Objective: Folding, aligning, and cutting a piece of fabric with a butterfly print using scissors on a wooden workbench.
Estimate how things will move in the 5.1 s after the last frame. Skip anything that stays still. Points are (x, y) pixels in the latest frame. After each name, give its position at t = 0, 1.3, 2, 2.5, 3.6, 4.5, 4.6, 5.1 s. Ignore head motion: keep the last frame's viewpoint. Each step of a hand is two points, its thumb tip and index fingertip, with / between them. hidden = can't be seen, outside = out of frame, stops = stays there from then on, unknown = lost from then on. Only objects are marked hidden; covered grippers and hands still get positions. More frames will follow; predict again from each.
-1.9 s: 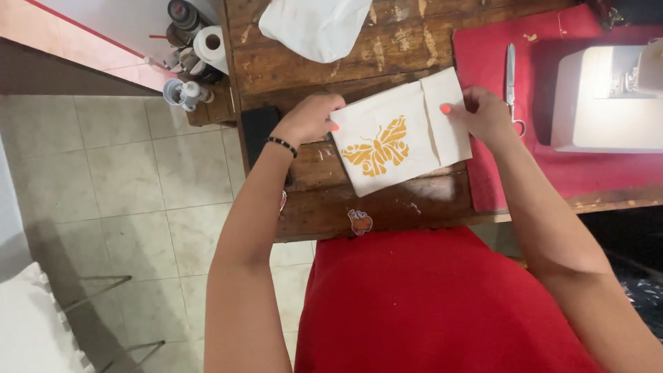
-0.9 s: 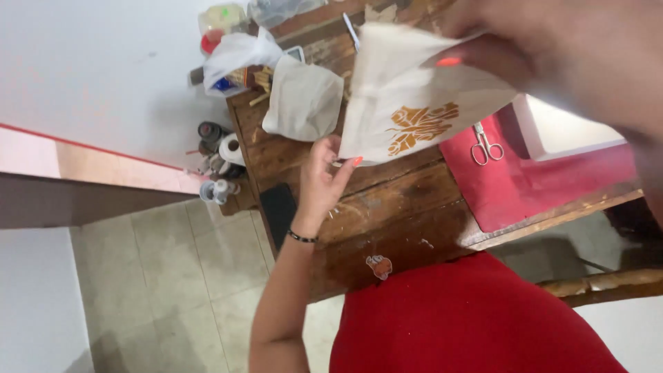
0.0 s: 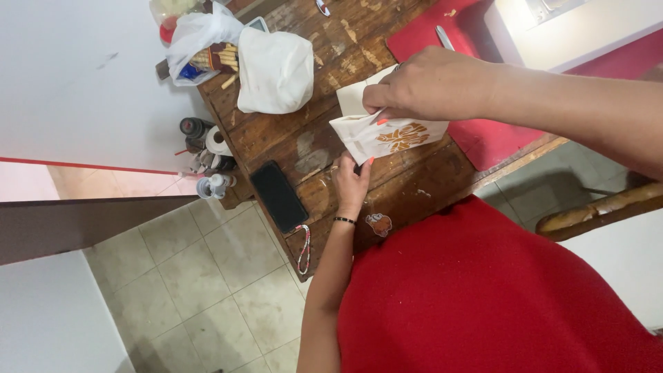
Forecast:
right hand: (388, 116)/(385, 104) (384, 122)/(381, 107) (426, 95)/(416, 98) (419, 121)/(414, 122) (419, 152)/(426, 141) (395, 153)/(406, 136) (395, 154)/(400, 134) (403, 138)/(411, 133)

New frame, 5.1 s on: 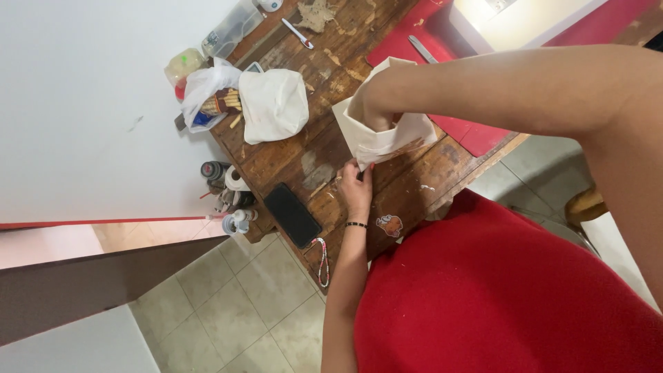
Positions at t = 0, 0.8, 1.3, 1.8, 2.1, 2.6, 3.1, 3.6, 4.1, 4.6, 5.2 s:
cream fabric with butterfly print: (383, 133) (384, 128) (368, 121) (365, 112) (378, 127) (381, 134) (367, 96) (370, 112) (355, 66) (432, 129) (427, 156)
left hand: (371, 164)/(360, 165) (371, 165)/(360, 162) (374, 169)/(360, 163) (383, 175)/(363, 126) (349, 140)/(327, 143) (354, 148)/(337, 117) (321, 104)/(321, 94) (305, 116)/(324, 132) (301, 81)/(271, 15) (325, 159)/(323, 156) (417, 193)/(394, 154)
right hand: (385, 137)/(393, 132) (362, 125)/(384, 96) (420, 133)/(408, 142) (413, 132)/(391, 142) (431, 95)/(393, 109) (417, 136)/(389, 95) (390, 49)/(386, 34) (407, 89)/(406, 102) (380, 25)/(387, 46) unknown

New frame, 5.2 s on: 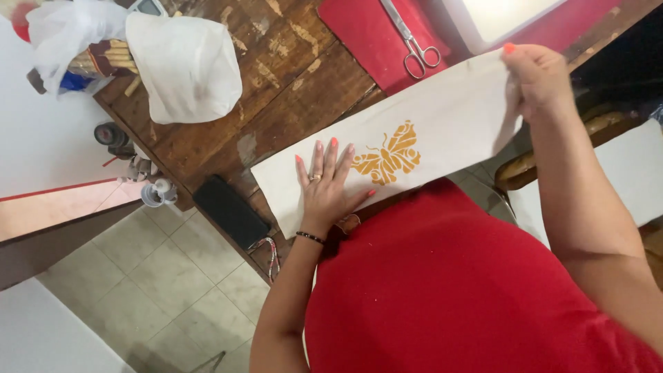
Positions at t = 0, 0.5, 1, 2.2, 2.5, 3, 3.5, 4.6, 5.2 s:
cream fabric with butterfly print: (388, 150) (388, 153) (387, 152) (371, 164) (369, 160) (360, 158) (302, 161) (296, 167) (295, 167)
metal scissors: (410, 41) (410, 41) (410, 41) (398, 48) (393, 30) (487, 20) (482, 140) (419, 167) (417, 167)
left hand: (376, 192)/(352, 148) (372, 195)/(348, 152) (372, 194)/(347, 152) (329, 181)/(313, 167) (322, 152)/(302, 151) (310, 152)/(290, 158) (281, 154)/(266, 151) (392, 143)/(408, 149) (399, 142)/(404, 147)
right hand: (497, 62)/(491, 68) (486, 62)/(504, 62) (496, 77)/(510, 82) (420, 65)/(415, 38) (409, 54)/(418, 13) (477, 74)/(468, 81) (485, 177)/(476, 163) (437, 204)/(446, 197) (434, 202)/(443, 194)

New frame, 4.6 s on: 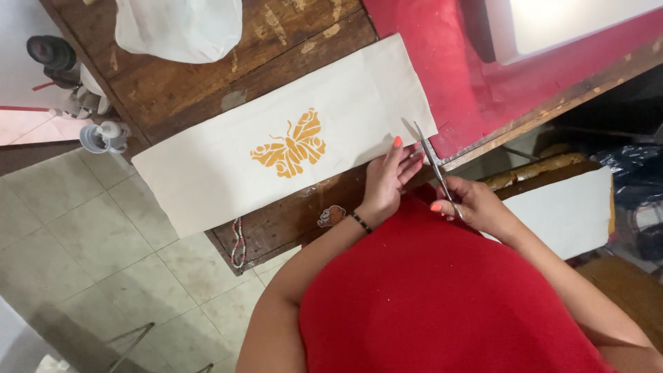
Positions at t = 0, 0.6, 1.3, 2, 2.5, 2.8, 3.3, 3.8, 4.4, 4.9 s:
cream fabric with butterfly print: (288, 140) (287, 139) (290, 139) (307, 132) (310, 130) (308, 131) (307, 131) (302, 130) (307, 120) (307, 120)
metal scissors: (436, 168) (431, 168) (428, 167) (447, 156) (436, 155) (436, 155) (437, 156) (437, 152) (469, 146) (494, 100)
white fabric pouch: (179, 23) (179, 23) (179, 23) (179, 23) (179, 23) (179, 23) (179, 23) (179, 23) outside (393, 58)
left hand: (403, 136)/(411, 146) (410, 136)/(408, 143) (417, 136)/(410, 138) (380, 174)/(386, 176) (347, 172)/(349, 164) (339, 173)/(340, 168) (336, 175)/(337, 171) (320, 185)/(323, 178) outside (328, 101)/(363, 101)
right hand: (430, 209)/(439, 203) (425, 206)/(435, 199) (423, 205)/(433, 200) (436, 189)/(446, 185) (433, 191)/(443, 189) (432, 194)/(441, 191) (435, 193)/(444, 191) (436, 190)/(447, 188) (474, 184)/(478, 173) (468, 133)/(481, 114)

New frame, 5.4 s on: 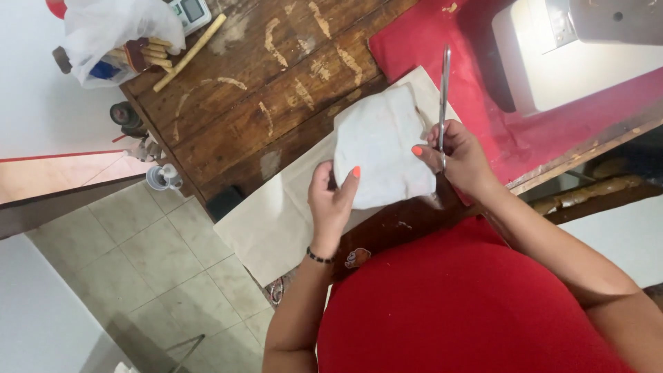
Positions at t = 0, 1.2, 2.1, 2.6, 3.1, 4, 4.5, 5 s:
cream fabric with butterfly print: (311, 197) (311, 197) (324, 193) (326, 194) (341, 174) (346, 181) (337, 178) (319, 197)
metal scissors: (442, 112) (432, 140) (478, 104) (486, 65) (397, 212) (412, 238) (382, 235) (365, 235)
white fabric pouch: (383, 147) (346, 183) (298, 92) hidden hidden hidden hidden hidden
left hand: (358, 173)/(346, 165) (322, 211)/(325, 206) (282, 197)/(272, 184) (334, 248)/(332, 230) (288, 223)/(269, 213) (288, 252)/(267, 237) (302, 249)/(293, 238) (318, 252)/(315, 245)
right hand: (415, 151)/(428, 140) (413, 180)/(424, 165) (455, 142)/(485, 132) (469, 81)/(478, 75) (416, 248)/(418, 237) (426, 267)/(428, 261) (401, 273)/(403, 262) (381, 272)/(384, 260)

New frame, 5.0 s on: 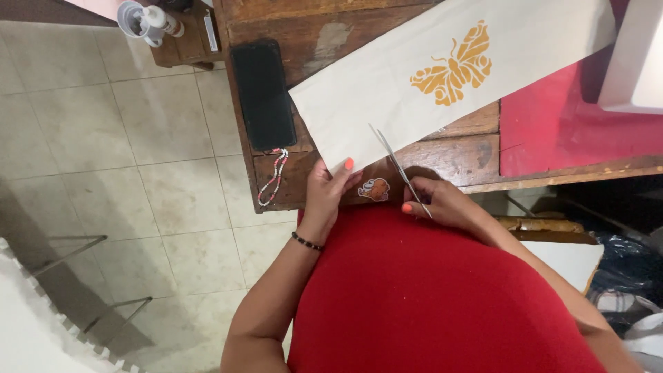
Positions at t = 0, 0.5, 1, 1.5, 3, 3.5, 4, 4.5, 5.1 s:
left hand: (352, 161)/(344, 155) (349, 161)/(342, 154) (348, 161)/(342, 153) (348, 161)/(342, 153) (337, 166)/(311, 149) (330, 161)/(304, 142) stops

